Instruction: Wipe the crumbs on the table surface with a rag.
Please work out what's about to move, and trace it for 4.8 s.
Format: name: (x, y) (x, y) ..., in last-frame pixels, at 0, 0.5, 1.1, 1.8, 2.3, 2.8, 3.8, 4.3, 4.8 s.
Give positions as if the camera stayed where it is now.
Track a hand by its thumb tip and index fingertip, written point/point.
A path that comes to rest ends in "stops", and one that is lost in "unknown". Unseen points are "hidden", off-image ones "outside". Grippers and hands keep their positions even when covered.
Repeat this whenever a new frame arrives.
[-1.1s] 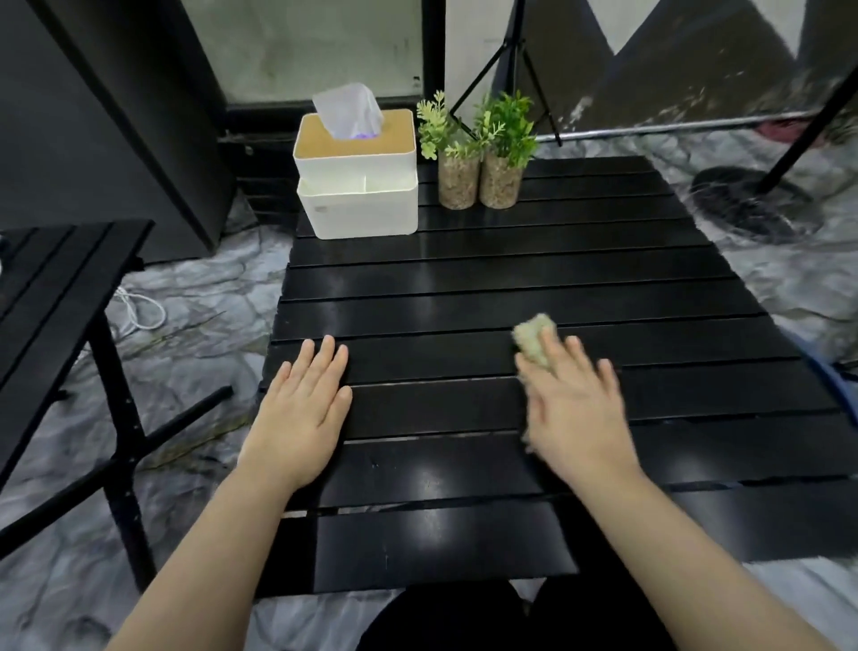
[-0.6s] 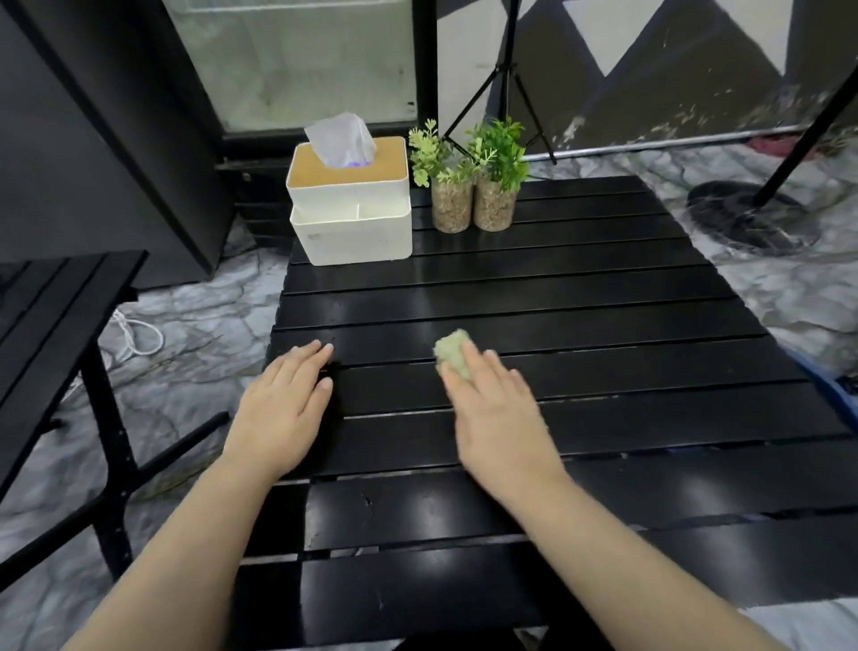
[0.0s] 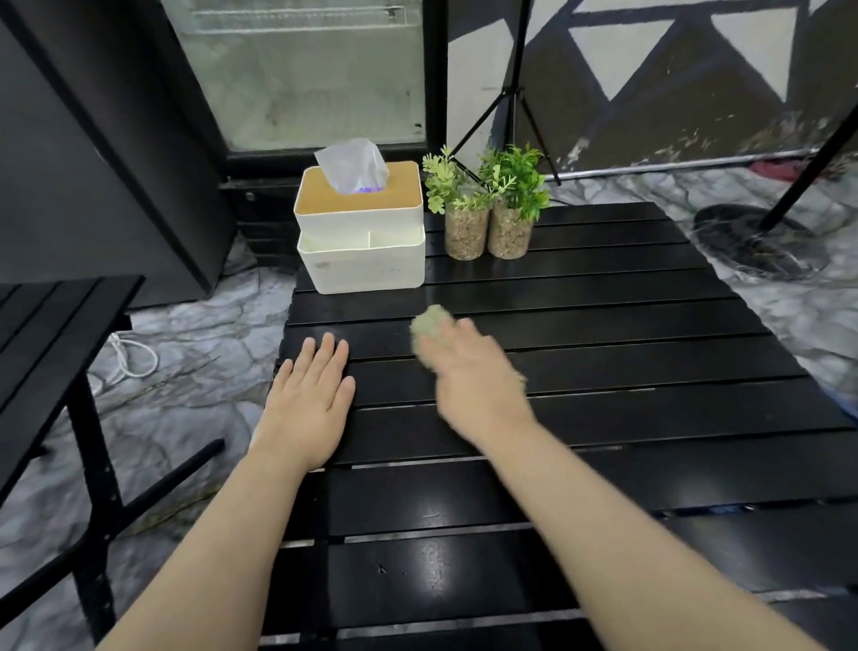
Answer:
pale green rag: (434, 330) (375, 318) (348, 342) (421, 430) (610, 432) (855, 498) (851, 457) (726, 364) (605, 304)
left hand: (344, 376)/(337, 336) (288, 428)/(279, 383) (282, 467)/(275, 414) (288, 621)/(282, 534) (397, 595)/(382, 512) (456, 568)/(444, 498) (564, 478)/(555, 425) (505, 391)/(492, 349) (512, 384)/(498, 350)
right hand: (448, 373)/(418, 330) (373, 347)/(354, 310) (364, 347)/(338, 323) (443, 443)/(414, 407) (633, 443)/(606, 402) outside/(850, 471) (850, 482)/(854, 430) (722, 395)/(709, 361) (614, 332)/(594, 308)

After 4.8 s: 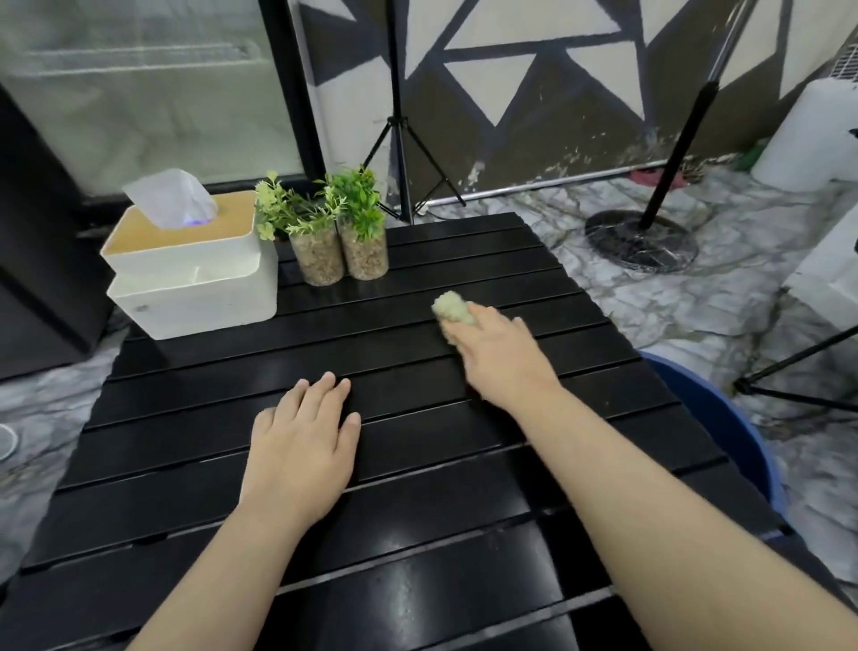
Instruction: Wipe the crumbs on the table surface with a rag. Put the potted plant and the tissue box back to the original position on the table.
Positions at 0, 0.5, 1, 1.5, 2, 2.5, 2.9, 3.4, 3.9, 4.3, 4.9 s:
pale green rag: (453, 313) (435, 296) (608, 418) (657, 485) hidden hidden hidden hidden hidden hidden hidden
potted plant with pale green leaves: (311, 240) (311, 240) (311, 240) (311, 240) (311, 240) (309, 238) (311, 236) (440, 211) (453, 209) (450, 202) (450, 202)
potted plant with dark green leaves: (361, 232) (361, 232) (361, 232) (361, 232) (361, 232) (363, 222) (361, 225) (504, 191) (509, 206) (508, 197) (508, 197)
left hand: (350, 409)/(343, 374) (366, 355)/(354, 319) (467, 413)/(445, 359) (588, 536)/(544, 447) (361, 301)/(343, 266) (339, 257)/(294, 245) (338, 248)/(305, 239) (462, 220)/(434, 211) (475, 231)/(436, 217) (357, 279)/(356, 273) (102, 211)/(132, 220)
right hand: (464, 340)/(446, 318) (449, 325)/(433, 301) (613, 467)/(588, 421) (645, 540)/(647, 478) (480, 319)/(476, 289) (344, 257)/(376, 216) (344, 245)/(368, 211) (484, 205)/(508, 180) (506, 229)/(525, 186) (466, 250)/(461, 228) (204, 216)/(235, 206)

